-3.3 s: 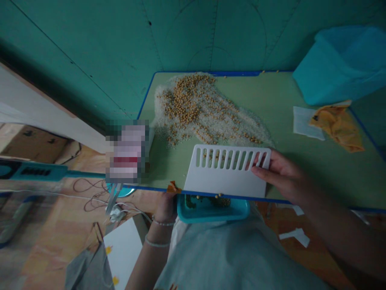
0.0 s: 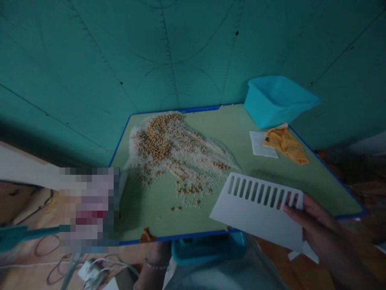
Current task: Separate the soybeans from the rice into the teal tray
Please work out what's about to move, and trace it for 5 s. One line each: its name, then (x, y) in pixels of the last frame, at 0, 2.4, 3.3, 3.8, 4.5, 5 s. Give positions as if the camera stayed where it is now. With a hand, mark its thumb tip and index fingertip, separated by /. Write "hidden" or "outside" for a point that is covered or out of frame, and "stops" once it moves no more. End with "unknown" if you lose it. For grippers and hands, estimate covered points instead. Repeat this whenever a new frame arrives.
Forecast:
white slotted plastic scraper: (261, 209) (221, 192) (217, 201) stops
teal tray with soybeans: (209, 248) hidden (197, 251) stops
right hand: (281, 205)/(278, 195) (236, 186)/(236, 179) (234, 194)/(233, 185) (233, 194)/(231, 187) (234, 195)/(232, 189) (234, 196)/(232, 190)

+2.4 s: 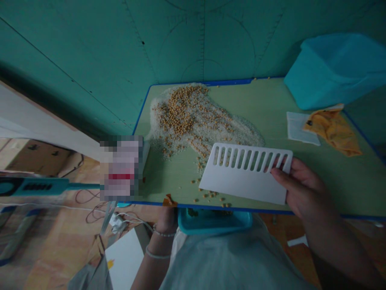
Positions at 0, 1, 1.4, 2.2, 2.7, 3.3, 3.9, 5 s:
white slotted plastic scraper: (247, 172) (242, 180) (240, 180) (241, 181) (240, 182) (239, 183) (239, 184) (241, 170)
right hand: (270, 167)/(268, 161) (265, 175)/(263, 167) (264, 175)/(261, 168) (264, 177)/(261, 171) (263, 177)/(260, 172) (262, 178)/(256, 172) (263, 178)/(258, 173) (265, 170)/(261, 166)

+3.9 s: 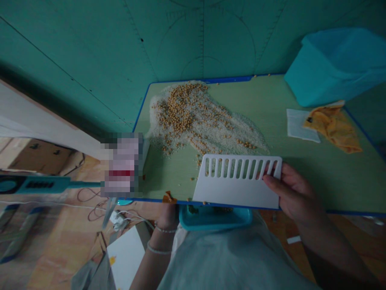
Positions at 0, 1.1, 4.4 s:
white slotted plastic scraper: (238, 180) (240, 167) (224, 178)
right hand: (262, 175)/(257, 170) (263, 167)/(260, 163) (250, 174)/(244, 173)

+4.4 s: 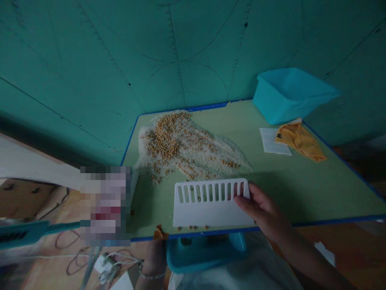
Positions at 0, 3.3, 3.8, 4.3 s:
white slotted plastic scraper: (212, 203) (212, 208) (215, 191) (232, 171)
right hand: (235, 196)/(230, 195) (231, 199)/(230, 200) (233, 194)/(235, 190) (247, 181)/(252, 184)

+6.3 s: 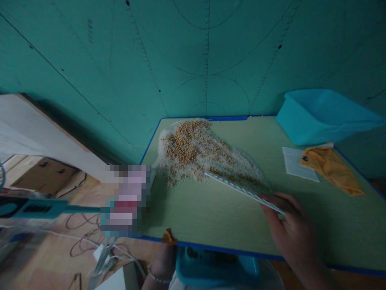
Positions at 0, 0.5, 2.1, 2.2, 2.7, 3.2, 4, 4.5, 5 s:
white slotted plastic scraper: (244, 191) (246, 191) (262, 187) (263, 190) (249, 188) (248, 193) (248, 191) (247, 192) (248, 199)
right hand: (264, 203)/(256, 198) (263, 202)/(256, 197) (282, 202)/(276, 200) (280, 204)/(276, 199) (272, 200)/(266, 195) (271, 203)/(265, 200) (270, 199)/(264, 198) (268, 202)/(264, 200) (265, 205)/(263, 204)

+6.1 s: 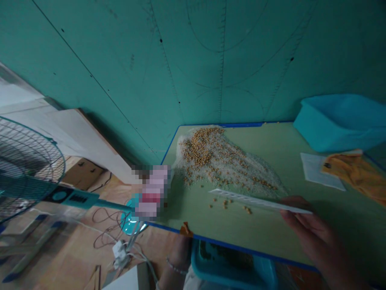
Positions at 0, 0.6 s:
white slotted plastic scraper: (259, 202) (250, 187)
left hand: (193, 222)/(190, 213) (189, 225)/(184, 206)
right hand: (281, 211)/(278, 208) (275, 194)/(270, 195)

